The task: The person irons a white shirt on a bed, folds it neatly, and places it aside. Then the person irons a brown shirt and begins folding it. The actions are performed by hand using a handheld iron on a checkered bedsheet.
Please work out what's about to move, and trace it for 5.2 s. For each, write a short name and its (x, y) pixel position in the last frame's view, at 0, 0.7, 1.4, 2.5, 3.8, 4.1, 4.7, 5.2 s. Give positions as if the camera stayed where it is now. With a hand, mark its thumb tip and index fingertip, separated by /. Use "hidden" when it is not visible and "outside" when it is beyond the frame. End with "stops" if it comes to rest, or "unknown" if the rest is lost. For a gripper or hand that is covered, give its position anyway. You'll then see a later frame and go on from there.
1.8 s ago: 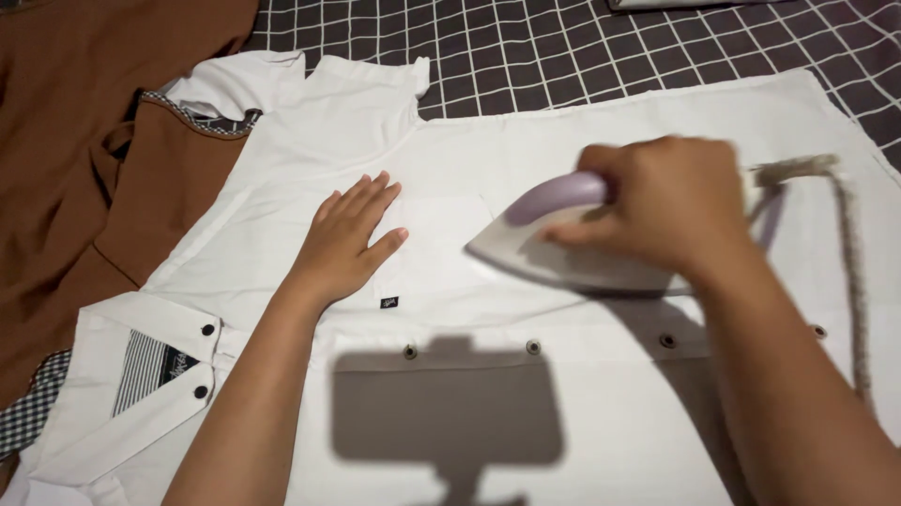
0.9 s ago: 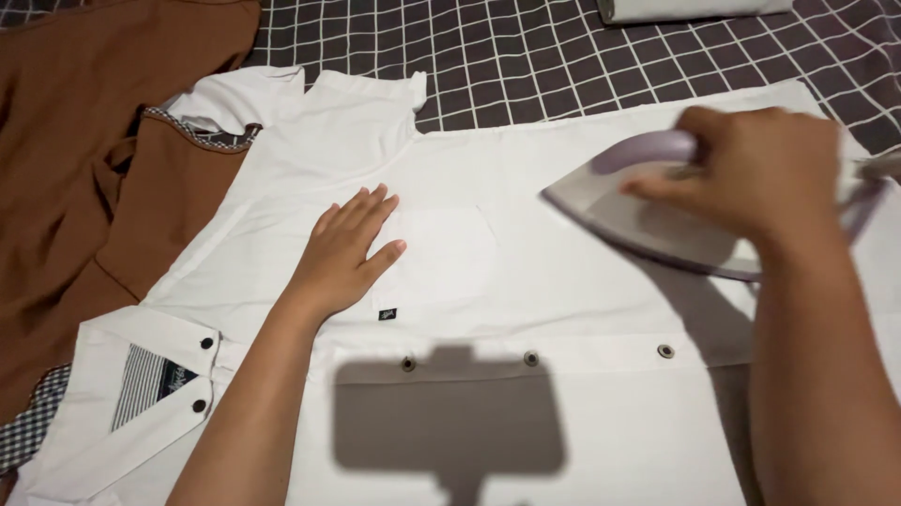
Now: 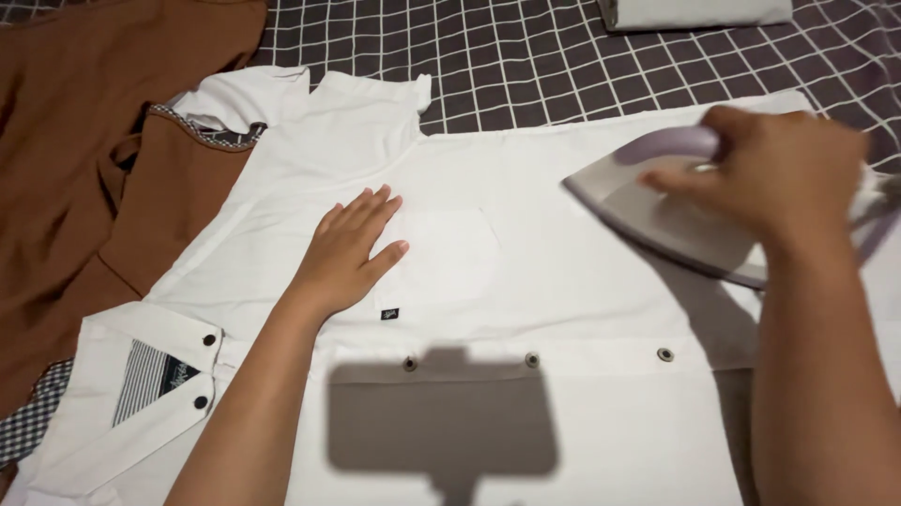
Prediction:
white and purple iron: (700, 208) (645, 214) (600, 238) (632, 223) (562, 261) (624, 231) (562, 267) (678, 199)
right hand: (646, 176)/(708, 143) (593, 194)/(651, 149) (558, 224)/(583, 179) (586, 203)/(629, 161) (522, 272)/(572, 231) (588, 207)/(622, 169) (518, 260)/(555, 232) (627, 150)/(689, 134)

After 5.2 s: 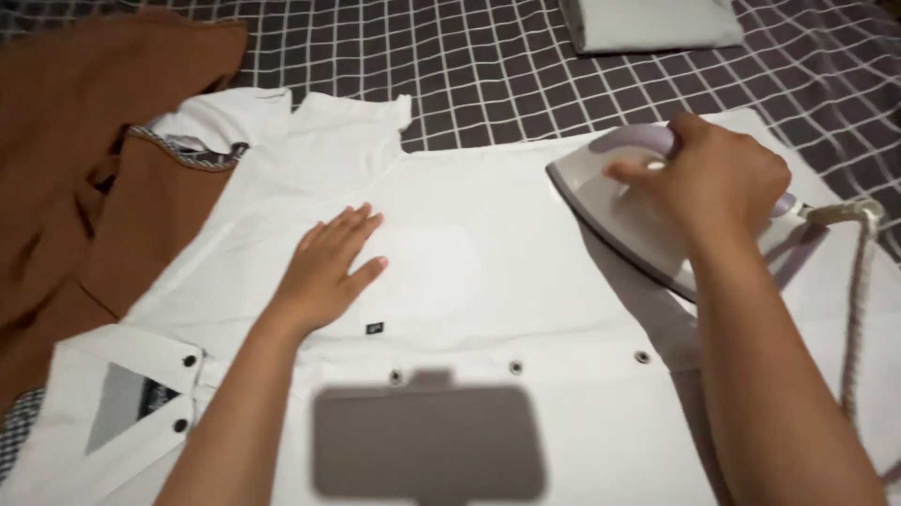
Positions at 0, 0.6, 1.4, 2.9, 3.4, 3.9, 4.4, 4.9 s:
white and purple iron: (655, 218) outside outside hidden hidden hidden outside outside
white button-up shirt: (479, 335) (479, 335) (479, 335) (487, 188) (484, 176) (484, 163) (487, 193) (493, 204)
left hand: (382, 258)/(379, 218) (370, 259)/(365, 223) (357, 255)/(347, 222) (225, 60)/(221, 61) (306, 75)/(262, 52) (363, 114)/(326, 101) (475, 230)/(461, 189) (288, 302)/(258, 271)
right hand: (606, 172)/(663, 157) (746, 171)/(818, 173) outside (694, 26)/(702, 2) (637, 25)/outside (623, 32)/(612, 39) (519, 215)/(515, 180) (726, 224)/(749, 188)

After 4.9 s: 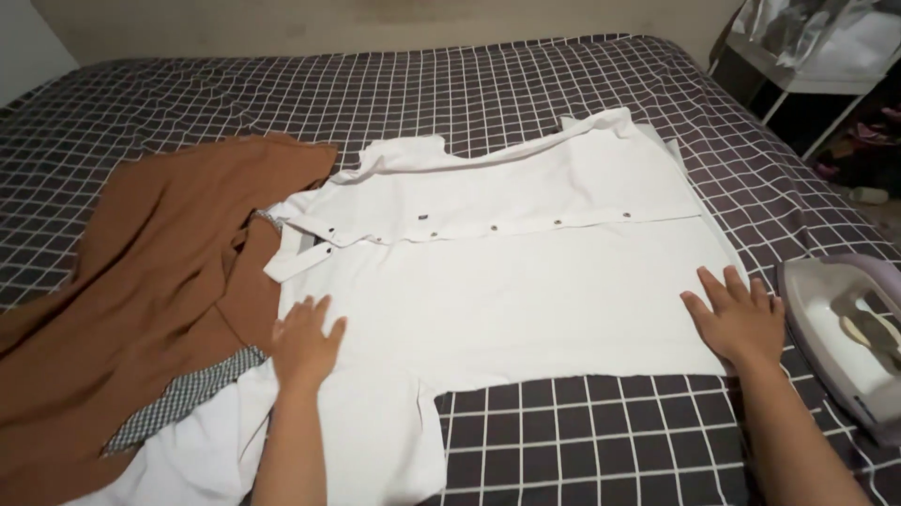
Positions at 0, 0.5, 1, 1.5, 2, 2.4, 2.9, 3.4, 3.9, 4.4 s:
white button-up shirt: (500, 267) (508, 272) (508, 272) (506, 268) (511, 274) (506, 272) (520, 317) (522, 294) (502, 271) (508, 282)
left hand: (342, 324)/(325, 300) (281, 383)/(319, 350) (259, 404)/(309, 365) (273, 405)/(312, 365) (280, 402)/(312, 361) (297, 383)/(306, 364) (259, 451)/(278, 422) (254, 342)/(262, 326) (313, 223)/(318, 215) (323, 215)/(313, 204)
right hand: (684, 298)/(706, 273) (714, 323)/(723, 301) (717, 402)/(694, 340) (733, 358)/(720, 349) (742, 365)/(729, 347) (756, 358)/(738, 339) (819, 455)/(794, 423) (822, 341)/(811, 326) (692, 190)/(700, 189) (696, 184)/(703, 173)

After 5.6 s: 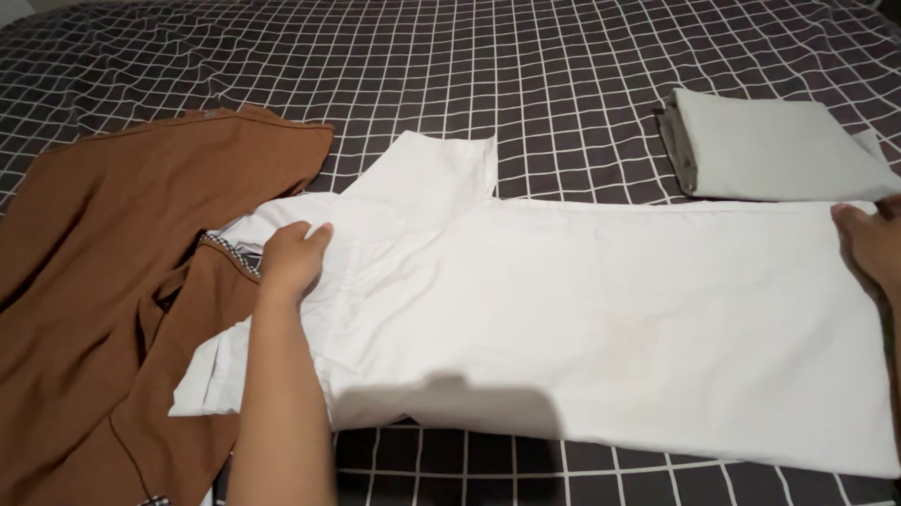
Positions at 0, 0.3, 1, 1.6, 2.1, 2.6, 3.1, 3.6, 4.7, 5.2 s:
white button-up shirt: (563, 320) (567, 318) (575, 308) (636, 152) (583, 372) (604, 474) outside stops
left hand: (324, 229)/(318, 250) (328, 240)/(324, 259) (321, 232)/(317, 227) (112, 71)/(86, 48) (266, 445)/(266, 422) outside outside/(395, 502) (541, 442)/(522, 386) (418, 417)/(413, 373) (419, 411)/(412, 368)
right hand: (850, 212)/(863, 210) (862, 215)/(894, 219) outside outside outside outside outside (669, 453)/(680, 391) outside/(664, 479) outside

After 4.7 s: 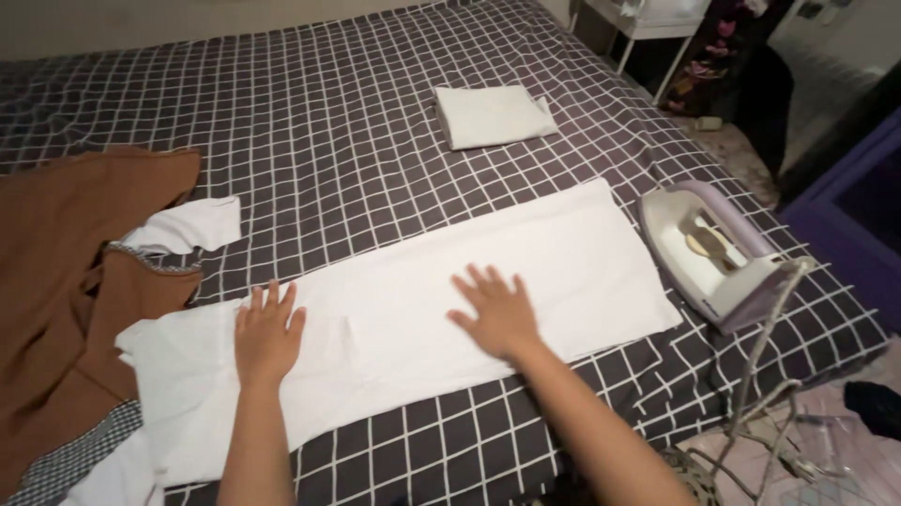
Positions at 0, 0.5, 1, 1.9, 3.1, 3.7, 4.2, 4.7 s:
white and purple iron: (715, 253) (715, 253) (708, 248) (478, 315) (530, 275) (458, 267) (582, 241) (490, 293)
right hand: (448, 314)/(454, 279) (574, 267)/(595, 247) (664, 193)/(722, 188) (416, 303)/(461, 287) (473, 257)/(518, 244) (414, 245)/(449, 232) (527, 213)/(584, 208) (436, 292)/(474, 262)

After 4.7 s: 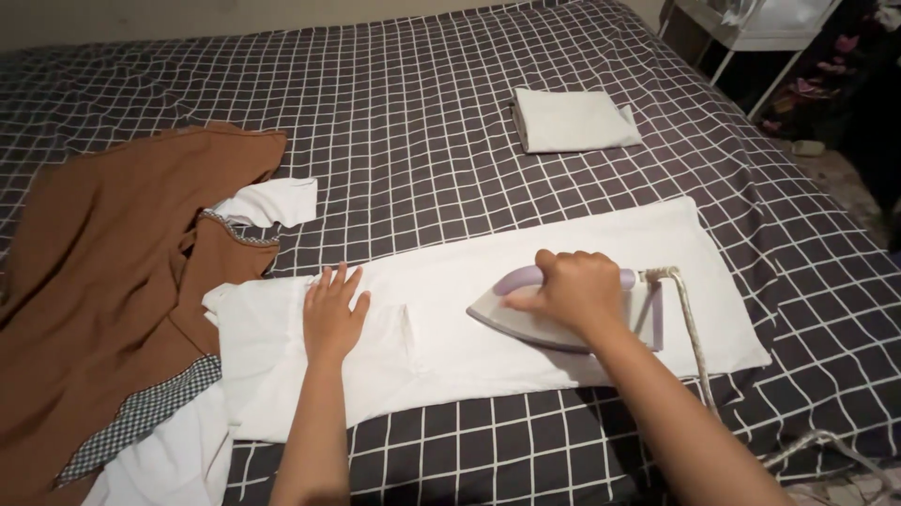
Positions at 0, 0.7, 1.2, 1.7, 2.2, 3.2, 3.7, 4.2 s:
white and purple iron: (566, 309) (729, 283) (779, 276) (707, 247) stops
white button-up shirt: (465, 320) (465, 320) (465, 320) (465, 320) (465, 320) (471, 288) (470, 289) (448, 292)
left hand: (367, 295)/(360, 271) (363, 290)/(355, 267) (362, 293)/(347, 272) (359, 306)/(340, 286) (341, 310)/(328, 287) (245, 272)/(238, 282) (215, 284)/(215, 296) (268, 335)/(223, 281)
right hand: (506, 300)/(548, 274) (703, 248)/(757, 253) (770, 262)/(775, 232) (501, 269)/(529, 246) (399, 299)/(411, 271) (395, 300)/(407, 270) (399, 301)/(410, 270) (404, 304)/(407, 265)

